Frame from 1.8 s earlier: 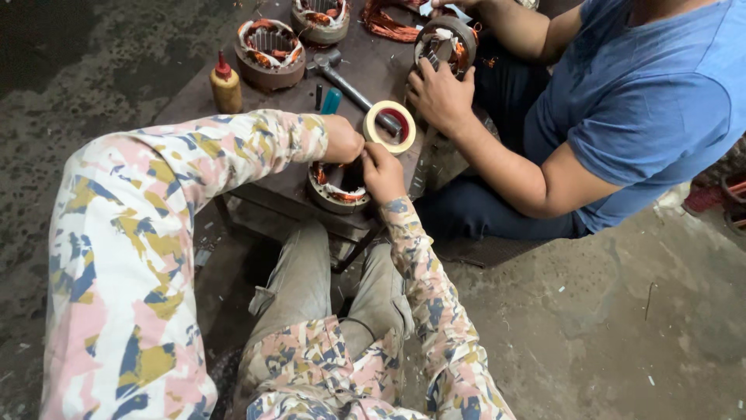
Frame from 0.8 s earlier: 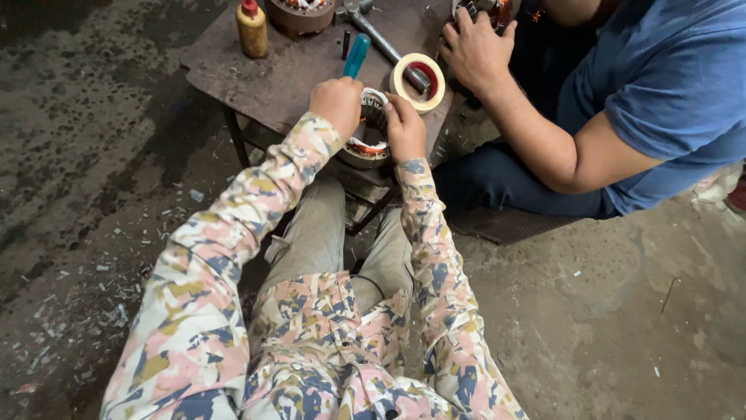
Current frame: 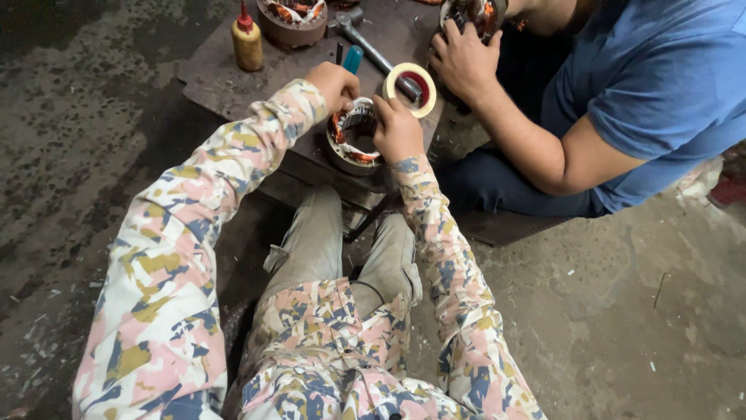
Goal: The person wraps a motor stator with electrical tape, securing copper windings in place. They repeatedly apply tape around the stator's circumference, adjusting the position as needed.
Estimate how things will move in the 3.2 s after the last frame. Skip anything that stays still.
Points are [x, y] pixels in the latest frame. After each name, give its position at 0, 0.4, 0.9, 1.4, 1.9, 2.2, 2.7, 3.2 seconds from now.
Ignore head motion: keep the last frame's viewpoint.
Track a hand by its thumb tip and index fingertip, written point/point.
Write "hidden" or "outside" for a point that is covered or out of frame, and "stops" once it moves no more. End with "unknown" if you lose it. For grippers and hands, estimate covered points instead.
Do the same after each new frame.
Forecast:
motor stator with copper windings: [357, 135] [356, 136] [345, 130] [344, 124] [348, 119] [351, 123] [353, 133] [357, 138]
left hand: [352, 109]/[356, 99] [344, 107]/[344, 97] [360, 145]/[336, 128] [348, 125]/[344, 106] [361, 109]/[371, 105] [361, 111]/[367, 108] [356, 113]/[374, 106] [379, 107]/[395, 71]
right hand: [380, 120]/[373, 97] [379, 115]/[379, 100] [382, 122]/[384, 114] [379, 150]/[394, 153] [376, 118]/[383, 115] [376, 123]/[380, 121] [384, 121]/[384, 101] [406, 88]/[417, 87]

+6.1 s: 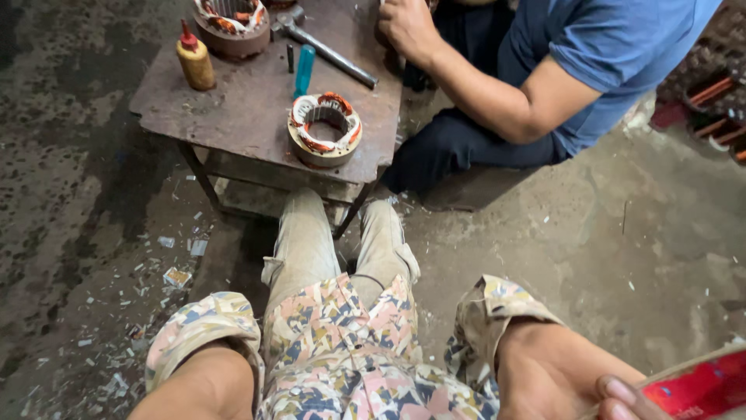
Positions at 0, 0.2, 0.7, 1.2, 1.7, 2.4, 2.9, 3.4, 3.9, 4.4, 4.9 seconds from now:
cream tape roll with red core: [694, 387] [692, 384] [484, 106] [379, 94] [368, 88] stops
short strip of white tape: hidden hidden hidden [282, 240] [301, 170] [334, 96] [331, 96] [330, 101] [334, 101] [335, 98] [335, 105]
left hand: outside outside [335, 357]/[328, 345] [270, 236]/[270, 228] [299, 169]/[292, 159] [324, 89]/[321, 83] [323, 90]/[318, 86] [325, 97]/[316, 93] [330, 97]/[317, 95] [331, 96]/[315, 92] [329, 104]/[326, 99]
right hand: outside/[597, 404] outside/[607, 407] [506, 139]/[517, 138] [371, 105]/[381, 102] [364, 111]/[368, 100] [346, 101]/[357, 102] [344, 101]/[353, 101] [339, 104]/[348, 106] [341, 102]/[351, 103] [342, 101]/[352, 101] [335, 109]/[339, 101]

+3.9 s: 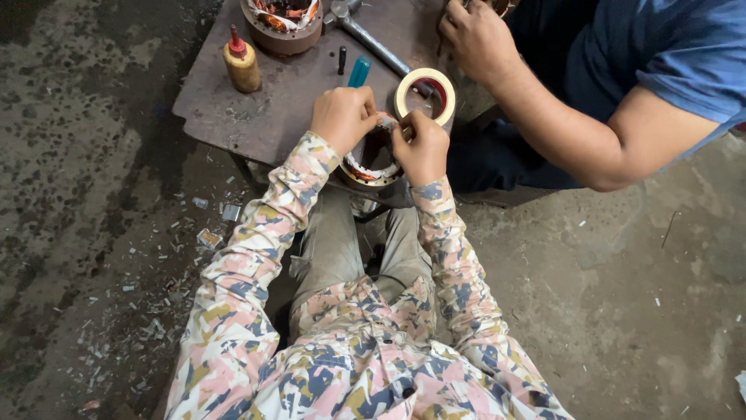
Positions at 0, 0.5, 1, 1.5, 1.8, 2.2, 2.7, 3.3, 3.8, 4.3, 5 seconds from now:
short strip of white tape: [386, 123] [388, 121] [386, 123] [382, 119] [379, 116] [376, 114] [373, 114] [372, 116] hidden hidden hidden
left hand: [382, 118]/[368, 114] [383, 117]/[366, 112] [379, 120]/[377, 114] [361, 120]/[361, 117] [360, 119]/[360, 117] [366, 118]/[365, 112] [368, 114]/[365, 110] [363, 117]/[365, 106] [373, 119]/[374, 116] [369, 116]/[370, 109] [353, 120]/[354, 119]
right hand: [394, 125]/[404, 128] [396, 126]/[407, 128] [386, 129]/[391, 120] [380, 127]/[383, 119] [377, 135]/[380, 120] [379, 121]/[384, 113] [377, 107]/[381, 114] [392, 111]/[393, 105] [386, 125]/[393, 123] [390, 124]/[395, 125] [365, 121]/[362, 111]

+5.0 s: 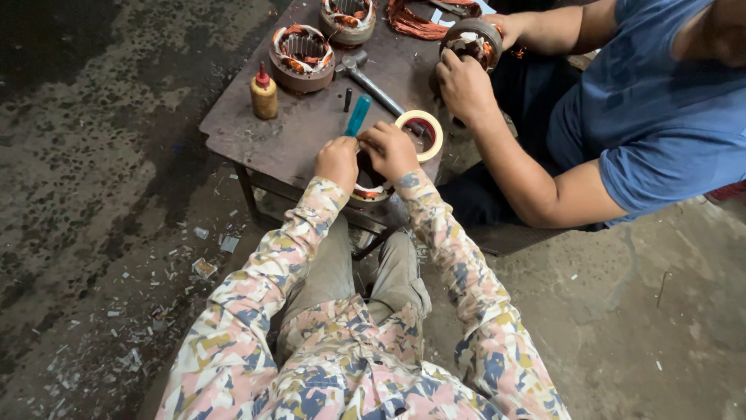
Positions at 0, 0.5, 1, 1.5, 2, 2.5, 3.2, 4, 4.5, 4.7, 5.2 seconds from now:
right hand: [364, 146]/[361, 138] [380, 157]/[372, 139] [369, 142]/[371, 135] [366, 147]/[370, 143] [375, 151]/[379, 144] [383, 159]/[382, 143] [386, 163]/[385, 151] [382, 156]/[385, 145] [385, 161]/[372, 142] [384, 159]/[374, 137] [386, 156]/[384, 143]

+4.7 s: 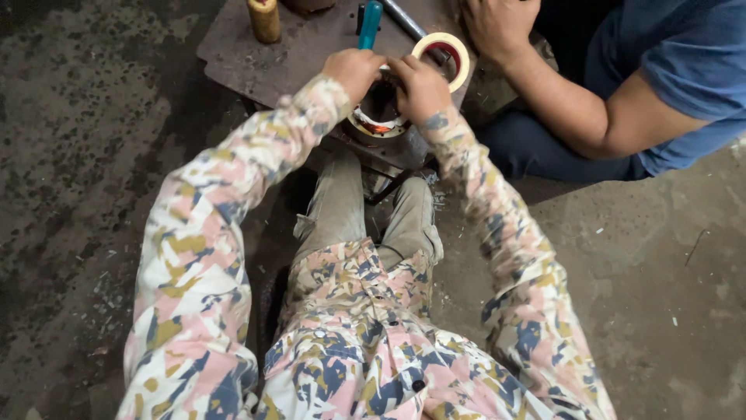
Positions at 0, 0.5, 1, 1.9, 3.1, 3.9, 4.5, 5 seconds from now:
left hand: [375, 74]/[379, 66] [380, 75]/[379, 76] [396, 85]/[394, 83] [399, 77]/[393, 67] [408, 70]/[404, 60] [404, 68]/[401, 57] [407, 77]/[407, 67] [401, 76]/[405, 69]
right hand: [398, 89]/[388, 62] [401, 85]/[399, 68] [401, 83]/[408, 72] [400, 72]/[410, 67] [406, 73]/[413, 69] [406, 74]/[413, 72] [407, 71]/[415, 59] [407, 77]/[415, 74]

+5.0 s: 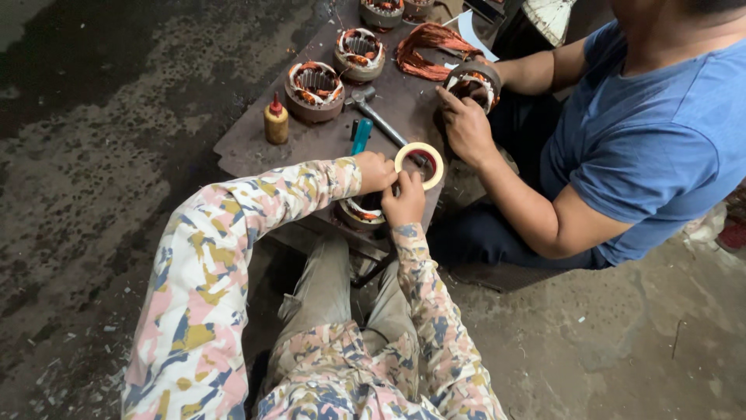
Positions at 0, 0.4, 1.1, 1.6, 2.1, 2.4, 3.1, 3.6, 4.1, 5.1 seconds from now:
left hand: [383, 181]/[386, 176] [383, 182]/[384, 179] [379, 172]/[380, 167] [362, 176]/[364, 161] [359, 182]/[364, 160] [362, 181]/[366, 160] [364, 178]/[363, 165] [364, 175]/[364, 166] [373, 168]/[365, 165] [368, 170]/[368, 169]
right hand: [388, 182]/[395, 181] [388, 185]/[394, 182] [389, 182]/[396, 182] [376, 175]/[375, 166] [369, 177]/[368, 171] [371, 176]/[372, 170] [375, 180]/[375, 167] [389, 137]/[394, 135] [378, 168]/[383, 165] [379, 178]/[378, 163]

